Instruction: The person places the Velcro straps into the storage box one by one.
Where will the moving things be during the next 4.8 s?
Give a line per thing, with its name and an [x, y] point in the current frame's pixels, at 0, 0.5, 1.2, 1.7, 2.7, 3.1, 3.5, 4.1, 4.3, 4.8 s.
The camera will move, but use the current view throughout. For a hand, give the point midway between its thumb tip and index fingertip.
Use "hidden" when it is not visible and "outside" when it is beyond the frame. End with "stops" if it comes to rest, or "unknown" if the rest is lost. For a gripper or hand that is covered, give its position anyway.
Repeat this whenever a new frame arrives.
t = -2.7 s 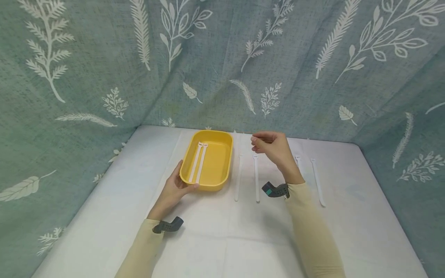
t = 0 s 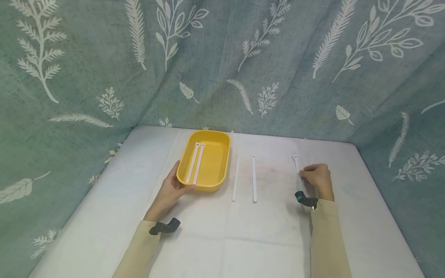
white Velcro strap: [300, 178] [299, 178] [299, 177] [299, 177] [296, 169] [295, 167] [294, 165] [285, 160] [279, 156] [264, 151]
right hand: [293, 172] [292, 173] [291, 173] [291, 173] [291, 164] [290, 163] [289, 160] [279, 155] [272, 151] [257, 145]

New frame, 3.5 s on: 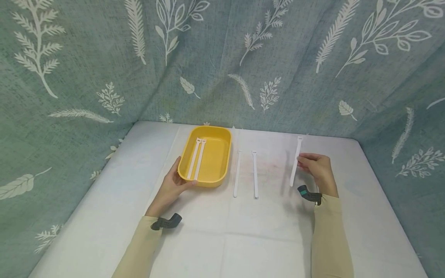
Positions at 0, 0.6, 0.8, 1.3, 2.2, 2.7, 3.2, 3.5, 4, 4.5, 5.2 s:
white Velcro strap: [296, 161] [287, 156] [280, 153] [265, 147] [238, 140] [225, 141] [215, 143] [212, 145] [206, 147] [204, 150] [204, 156]
right hand: [290, 156] [280, 152] [274, 148] [258, 142] [232, 135] [218, 136] [210, 139] [206, 141] [201, 143] [199, 146] [202, 154]

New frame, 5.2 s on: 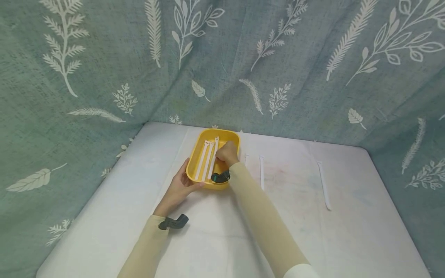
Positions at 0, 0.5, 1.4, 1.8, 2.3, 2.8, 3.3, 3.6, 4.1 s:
right hand: [210, 156] [210, 157] [209, 158] [209, 159] [209, 159] [207, 156] [211, 142] [222, 138] [243, 136]

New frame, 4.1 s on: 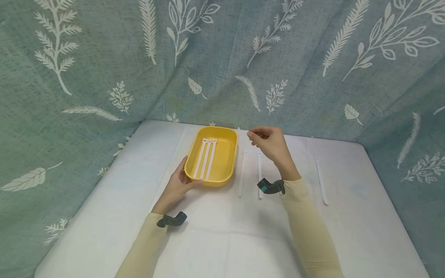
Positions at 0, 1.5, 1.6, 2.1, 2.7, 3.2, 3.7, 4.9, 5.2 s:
white Velcro strap: [321, 181] [321, 181] [321, 181] [321, 181] [321, 181] [320, 179] [318, 178] [316, 174] [316, 171]
right hand: [240, 133] [321, 148] [323, 150] [322, 161] [316, 171] [312, 174] [310, 174] [311, 172] [310, 169]

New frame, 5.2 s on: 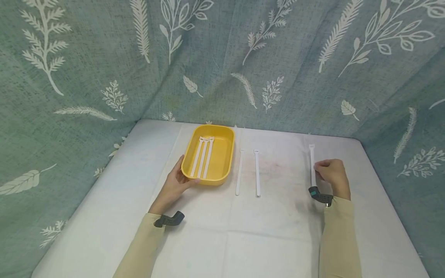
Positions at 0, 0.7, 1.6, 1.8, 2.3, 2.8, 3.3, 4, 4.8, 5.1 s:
white Velcro strap: [313, 168] [309, 165] [304, 161] [304, 161] [300, 159] [292, 155] [282, 152] [267, 147] [245, 143] [238, 143]
right hand: [307, 166] [304, 162] [298, 158] [298, 157] [295, 155] [285, 151] [276, 148] [260, 142] [239, 139] [232, 140]

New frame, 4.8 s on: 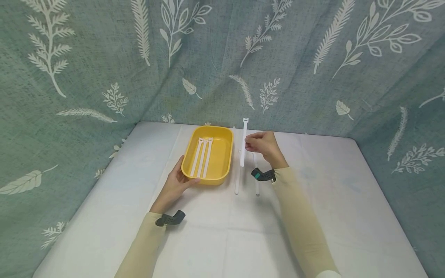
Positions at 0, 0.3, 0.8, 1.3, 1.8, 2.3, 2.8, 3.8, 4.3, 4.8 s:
white Velcro strap: [243, 142] [237, 143] [227, 144] [221, 147] [218, 148] [213, 151] [213, 154] [209, 159] stops
right hand: [237, 139] [231, 140] [221, 141] [215, 145] [212, 145] [209, 149] [209, 150] [207, 155] stops

